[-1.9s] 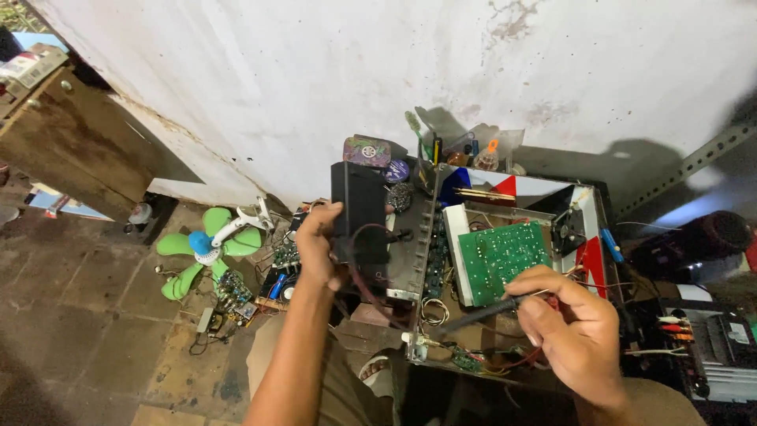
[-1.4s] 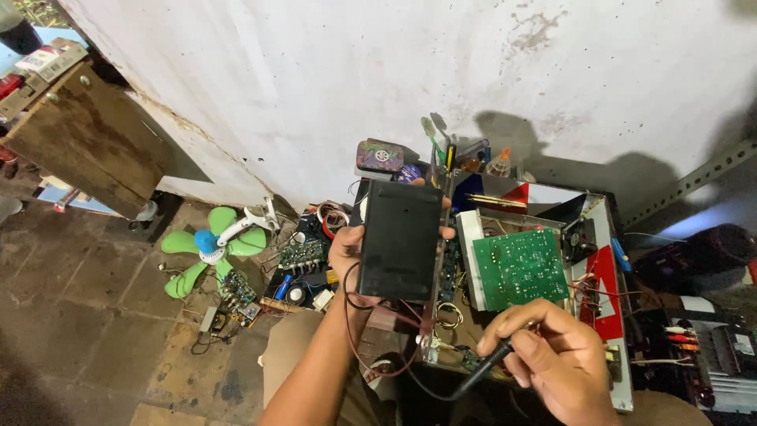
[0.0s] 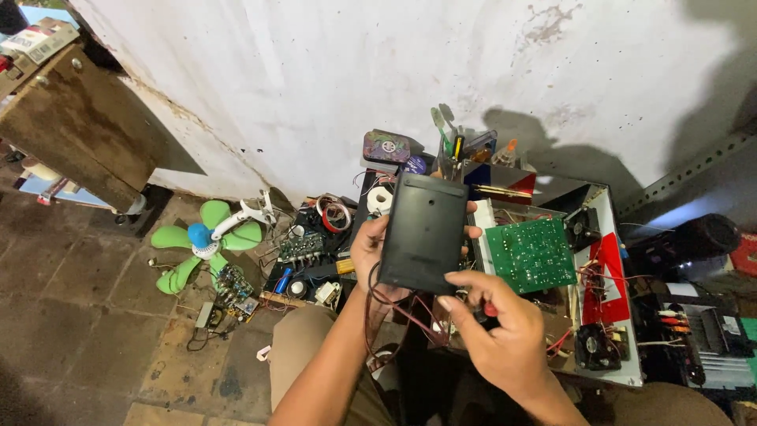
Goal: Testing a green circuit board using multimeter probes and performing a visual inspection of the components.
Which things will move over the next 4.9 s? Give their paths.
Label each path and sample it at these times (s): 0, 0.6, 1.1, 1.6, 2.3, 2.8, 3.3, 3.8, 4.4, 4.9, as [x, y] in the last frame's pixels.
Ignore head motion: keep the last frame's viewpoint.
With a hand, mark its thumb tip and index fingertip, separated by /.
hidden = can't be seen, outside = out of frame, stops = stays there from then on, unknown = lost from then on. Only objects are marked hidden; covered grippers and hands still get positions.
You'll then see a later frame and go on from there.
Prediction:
black analog multimeter: [423, 233] [432, 226] [446, 233] [449, 235] [454, 244] [460, 271] [458, 249] [468, 253] [399, 236] [405, 257]
red test probe: [488, 310] [507, 287] [501, 286] [502, 285] [505, 285] [504, 287] [505, 288] [509, 332] [536, 311] [535, 310]
black test probe: hidden hidden hidden hidden hidden hidden hidden [528, 349] [543, 336] [541, 335]
left hand: [387, 221]/[439, 174] [410, 235]/[406, 188] [450, 256]/[416, 176] [454, 259]/[426, 177] [454, 294]/[454, 199] [459, 324]/[473, 229] [457, 285]/[458, 205] [443, 231]/[461, 226] [382, 225]/[372, 221] [391, 241]/[379, 256]
right hand: [448, 306]/[453, 279] [476, 278]/[479, 242] [465, 290]/[470, 253] [468, 292]/[471, 256] [461, 321]/[475, 247] [455, 325]/[476, 249] [459, 311]/[471, 259] [509, 286]/[489, 290] [557, 273]/[544, 281] [553, 282]/[540, 284]

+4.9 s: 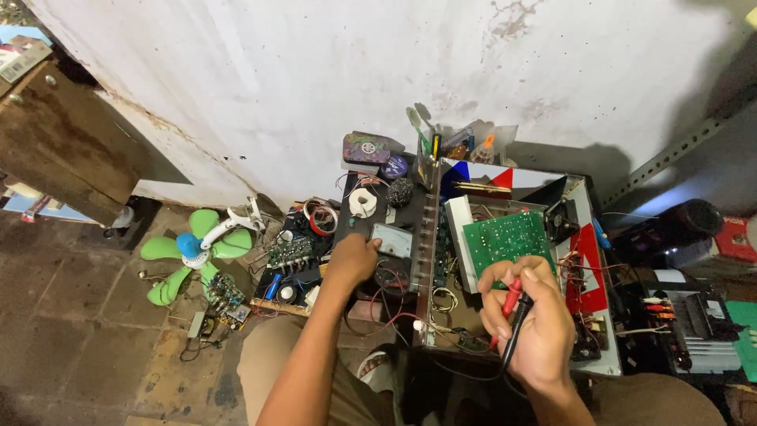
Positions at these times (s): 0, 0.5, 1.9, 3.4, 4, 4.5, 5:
red test probe: [510, 304] [498, 285] [541, 255] [482, 305] [486, 306] [487, 306] [476, 302]
black test probe: [516, 328] [491, 321] hidden hidden [458, 269] [457, 269] [428, 291]
left hand: [375, 242]/[364, 258] [380, 242]/[361, 255] [463, 274]/[461, 233] [440, 264]/[460, 259] [449, 280]/[467, 261] [450, 281]/[468, 264] [439, 257]/[459, 259]
right hand: [526, 275]/[514, 278] [508, 265]/[500, 262] [577, 233]/[559, 216] [478, 275]/[475, 262] [480, 274]/[481, 272] [481, 275]/[482, 273] [471, 276]/[469, 263]

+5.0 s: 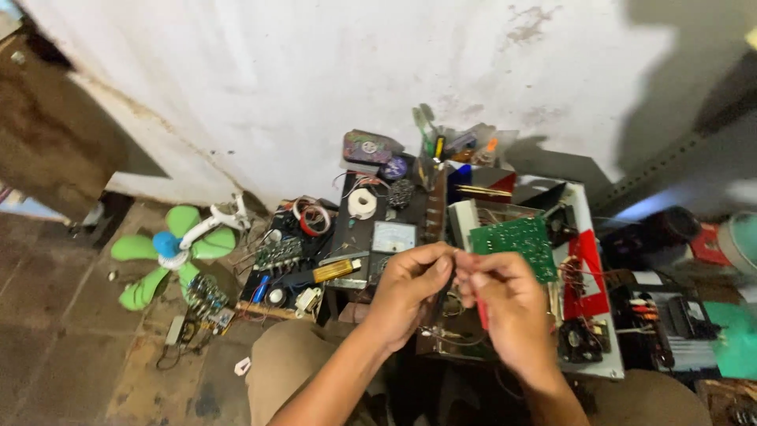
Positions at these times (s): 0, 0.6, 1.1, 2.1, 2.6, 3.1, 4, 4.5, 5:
red test probe: [481, 308] [448, 265] [433, 260] [443, 248] [441, 245] [434, 246] [463, 239] [475, 219] [469, 199]
black test probe: [440, 298] [462, 282] [484, 285] [571, 290] [578, 279] [569, 270] [557, 256] [563, 242] [554, 231]
green circuit board with heatsink: [509, 245] [509, 245] [509, 245] [509, 245] [509, 245] [500, 255] [495, 256] [503, 247] [503, 231]
left hand: [451, 263]/[471, 265] [435, 254]/[427, 220] [404, 229]/[423, 230] [442, 262]/[447, 239] [438, 252]/[445, 234] [436, 254]/[444, 232] [474, 243]/[465, 249] [477, 226]/[480, 230] [477, 198]/[482, 201]
right hand: [477, 281]/[475, 268] [456, 293]/[441, 279] [468, 303]/[456, 296] [549, 282]/[572, 261] [559, 259]/[550, 249] [551, 257]/[544, 243] [545, 255]/[549, 233] [545, 245]/[549, 223] [538, 240]/[545, 229]

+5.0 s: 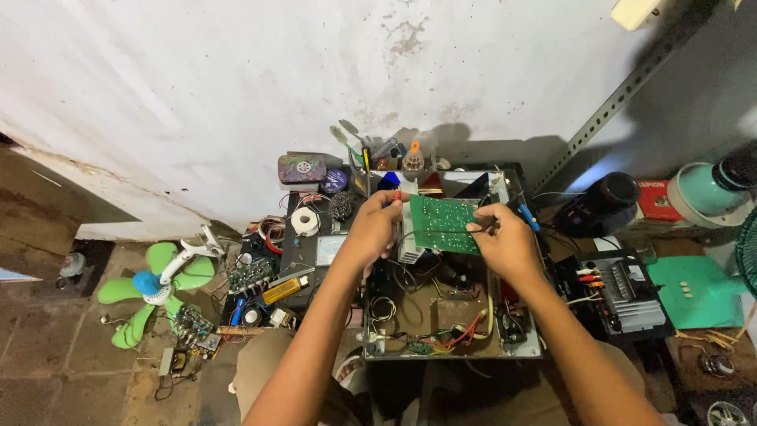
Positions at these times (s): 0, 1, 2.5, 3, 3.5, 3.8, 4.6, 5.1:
red test probe: [392, 205] [399, 208] hidden hidden [410, 230] [408, 232] hidden hidden
black test probe: [485, 219] [486, 207] [477, 240] [496, 214] stops
green circuit board with heatsink: [441, 225] [445, 228] [442, 219] [465, 202] [459, 204] [455, 204] [456, 205] [443, 221]
left hand: [396, 203]/[407, 203] [400, 206]/[407, 205] [404, 203]/[409, 202] [429, 196]/[437, 196] [411, 238]/[411, 229] [406, 239]/[409, 232] [402, 240]/[408, 232] [401, 245]/[408, 239]
right hand: [471, 230]/[478, 218] [480, 228]/[478, 222] [446, 242]/[459, 208] [465, 218]/[490, 185] [466, 219]/[494, 184] [462, 222]/[489, 185] [462, 223]/[486, 193] [481, 226]/[480, 203]

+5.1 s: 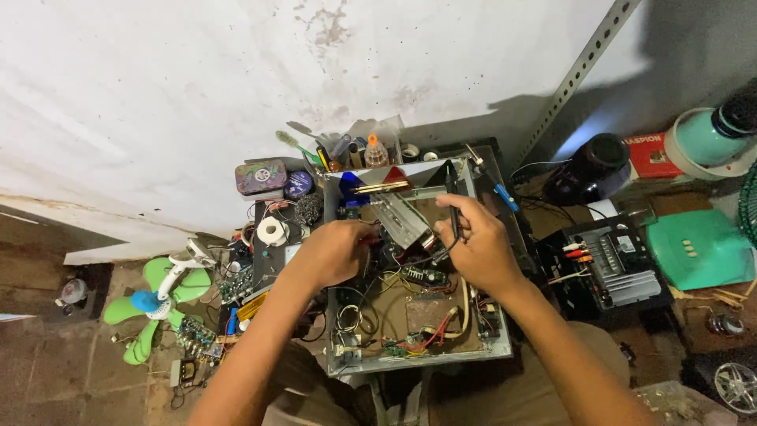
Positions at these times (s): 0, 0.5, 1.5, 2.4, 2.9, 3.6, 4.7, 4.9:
black test probe: [454, 213] [453, 216] [458, 223] [469, 231] [467, 238] [462, 235] stops
left hand: [364, 249]/[372, 241] [370, 243]/[379, 236] [367, 249]/[396, 206] [370, 248]/[383, 195] [372, 243]/[385, 193] [374, 250]/[378, 196] [382, 252]/[380, 198] [376, 251]/[376, 195]
right hand: [443, 223]/[439, 198] [440, 224]/[440, 197] [447, 221]/[435, 204] [460, 233]/[460, 219] [455, 231]/[453, 228] [450, 233]/[445, 230] [449, 238]/[447, 234] [451, 241]/[451, 230]

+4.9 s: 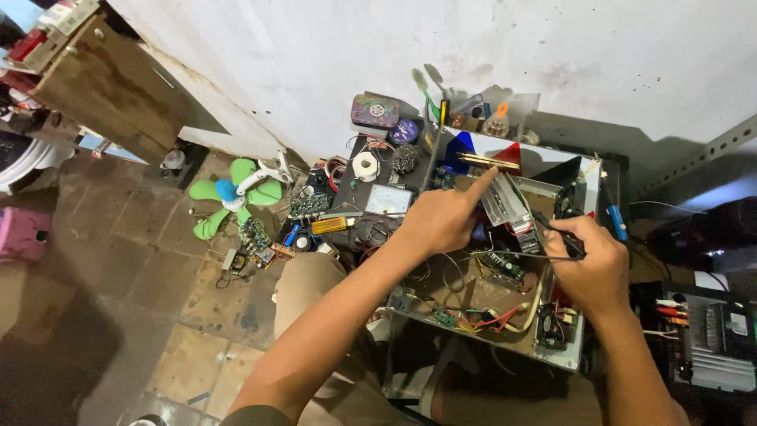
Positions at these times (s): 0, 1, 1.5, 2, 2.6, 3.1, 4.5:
left hand: [464, 219]/[488, 163] [461, 217]/[484, 162] [466, 215]/[484, 163] [473, 222]/[491, 170] [467, 230]/[490, 182] [465, 230]/[489, 184] [470, 231]/[494, 178]
right hand: [553, 236]/[558, 225] [551, 233]/[556, 223] [548, 228]/[549, 222] [551, 231]/[551, 226] [554, 230]/[551, 226] [548, 229]/[547, 224] [554, 217]/[552, 217]

